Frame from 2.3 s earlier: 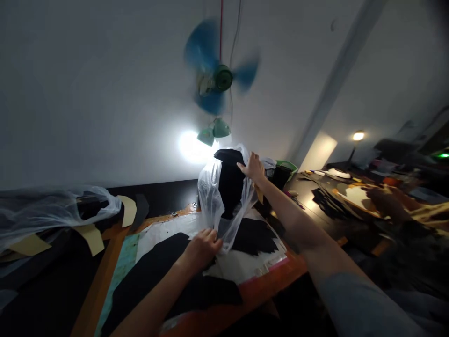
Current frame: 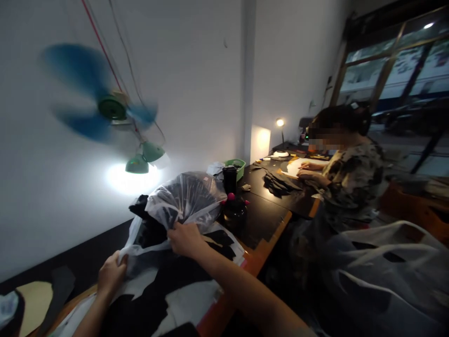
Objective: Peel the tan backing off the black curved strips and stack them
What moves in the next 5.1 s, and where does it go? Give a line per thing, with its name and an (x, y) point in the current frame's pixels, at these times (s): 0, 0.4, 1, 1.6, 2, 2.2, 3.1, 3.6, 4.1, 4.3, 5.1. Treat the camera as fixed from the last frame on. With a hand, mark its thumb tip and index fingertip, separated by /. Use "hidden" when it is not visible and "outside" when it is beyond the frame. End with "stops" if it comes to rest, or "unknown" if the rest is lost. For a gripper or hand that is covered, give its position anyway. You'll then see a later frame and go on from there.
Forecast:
white plastic bag of black fabric pieces: (179, 208) (177, 209) (176, 210) (179, 198) (172, 206) stops
bunch of tan backing paper: (212, 235) (210, 245) (212, 246) (215, 182) (213, 217) hidden hidden hidden hidden hidden hidden
left hand: (126, 254)/(126, 259) (127, 254)/(124, 262) (128, 255)/(123, 264) (116, 194)/(118, 193) (86, 267)/(81, 249) outside/(64, 330) outside outside outside outside outside
right hand: (172, 240)/(173, 240) (170, 245)/(171, 244) (171, 249)/(171, 247) (209, 145)/(210, 147) (203, 179)/(207, 173) (167, 253)/(174, 246) (181, 284)/(188, 280) (185, 275)/(162, 281) (165, 316)/(159, 293) outside outside

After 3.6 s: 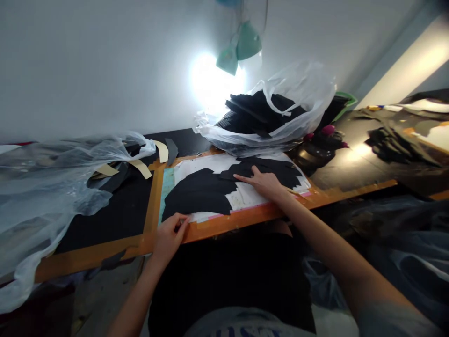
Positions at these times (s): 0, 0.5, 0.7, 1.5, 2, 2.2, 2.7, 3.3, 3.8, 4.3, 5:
black curved adhesive strip: hidden (111, 183) (118, 179) (168, 235) (200, 281) (205, 232) (205, 229) (200, 208) (197, 203) stops
bunch of tan backing paper: hidden hidden hidden hidden hidden (224, 224) (279, 230) (243, 215) (231, 196) (228, 196) (229, 199)
left hand: (188, 220)/(187, 221) (127, 199)/(124, 189) (118, 187)/(114, 182) (179, 246)/(193, 240) (206, 251)/(216, 245) (190, 240)/(196, 240) (172, 228)/(175, 222) (167, 216)/(165, 208) (168, 208)/(162, 200) (167, 209)/(163, 203) (164, 213)/(161, 206)
right hand: (254, 178)/(235, 174) (245, 190)/(239, 177) (210, 278)/(195, 264) (207, 231)/(209, 234) (211, 255)/(216, 256) (234, 220)/(230, 224) (271, 212)/(272, 207) (227, 207)/(237, 215) (220, 200)/(225, 194) (220, 202)/(222, 196) (223, 200)/(222, 197)

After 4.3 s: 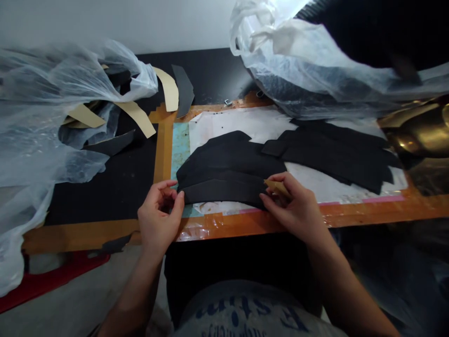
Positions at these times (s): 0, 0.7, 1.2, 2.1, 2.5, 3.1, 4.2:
black curved adhesive strip: (223, 189) (223, 189) (269, 174) (315, 160) stops
black curved adhesive strip: (139, 117) (139, 117) (139, 117) (221, 229) (247, 281) (227, 199) (228, 185)
bunch of tan backing paper: (278, 189) (277, 193) (338, 194) (278, 290) (313, 329) (334, 239) (274, 195)
black fabric panel: (222, 182) (223, 182) (268, 166) (316, 153) stops
left hand: (182, 193)/(176, 182) (178, 197)/(173, 185) (160, 182)/(161, 174) (218, 267)/(248, 271) outside (188, 216)/(184, 213) (187, 189)/(184, 191)
right hand: (262, 195)/(267, 186) (267, 191)/(264, 186) (310, 190)/(314, 188) (266, 285)/(251, 281) outside/(282, 328) (332, 227)/(325, 207) (259, 175)/(273, 184)

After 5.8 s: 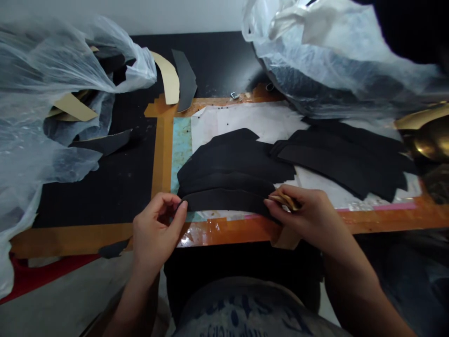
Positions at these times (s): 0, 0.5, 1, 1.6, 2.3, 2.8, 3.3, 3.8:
black curved adhesive strip: (226, 199) (226, 196) (225, 197) (343, 170) (344, 175) stops
black curved adhesive strip: (104, 143) (104, 143) (104, 143) (120, 138) (224, 278) (315, 333) (295, 308) (251, 242)
bunch of tan backing paper: (286, 211) (280, 206) (284, 208) (374, 216) (325, 287) outside (319, 327) (323, 241)
black fabric panel: (226, 189) (226, 189) (225, 188) (344, 162) (352, 168) stops
left hand: (186, 202)/(181, 203) (187, 196)/(181, 197) (179, 197)/(163, 183) (118, 154)/(115, 135) (257, 292)/(275, 289) outside (266, 321)/(305, 335) (201, 251)/(206, 261)
right hand: (266, 201)/(277, 211) (264, 197)/(275, 207) (261, 201)/(274, 199) (382, 176)/(397, 160) (300, 304)/(296, 287) outside/(315, 321) (308, 324)/(288, 296) (377, 213)/(344, 217)

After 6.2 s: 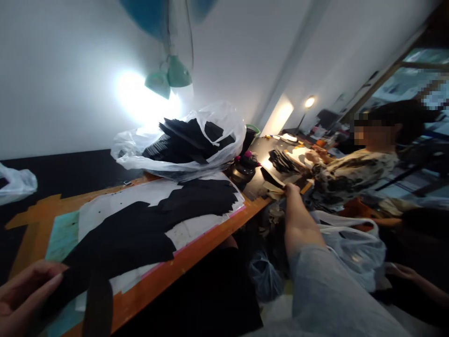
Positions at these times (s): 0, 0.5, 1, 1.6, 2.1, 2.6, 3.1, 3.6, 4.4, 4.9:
black curved adhesive strip: hidden hidden (151, 282) (129, 252) (127, 255) (131, 288) (130, 279) (129, 281) (134, 278) (124, 276)
bunch of tan backing paper: hidden hidden (199, 286) (180, 273) (171, 264) (174, 270) (168, 266) (170, 266) (153, 282) (172, 284)
black fabric panel: (116, 257) (116, 257) (116, 257) (116, 257) (120, 258) (121, 269) (121, 269) (123, 269) (129, 269) (120, 268)

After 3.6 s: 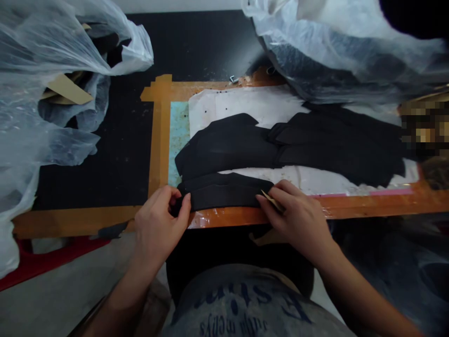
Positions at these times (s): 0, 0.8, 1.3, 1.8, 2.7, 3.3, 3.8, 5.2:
black curved adhesive strip: (224, 196) (228, 195) (224, 193) (332, 155) (336, 153) stops
black curved adhesive strip: (69, 90) (69, 90) (69, 90) (55, 83) (159, 144) (240, 233) (300, 243) (93, 298)
bunch of tan backing paper: (272, 213) (250, 215) (282, 241) (357, 203) (287, 227) (422, 195) (344, 290) (365, 263)
black fabric panel: (224, 187) (227, 188) (224, 187) (333, 146) (336, 143) stops
left hand: (186, 196)/(179, 201) (228, 225)/(231, 195) (184, 212)/(181, 184) (55, 98)/(62, 91) (170, 156)/(168, 147) (217, 221)/(243, 219) (277, 238)/(297, 234) (92, 230)/(75, 220)
right hand: (258, 196)/(273, 209) (254, 215)/(237, 192) (273, 205)/(267, 199) (388, 159)/(412, 137) (265, 219)/(262, 208) (372, 185)/(384, 168) (328, 251)/(315, 238) (400, 208)/(380, 208)

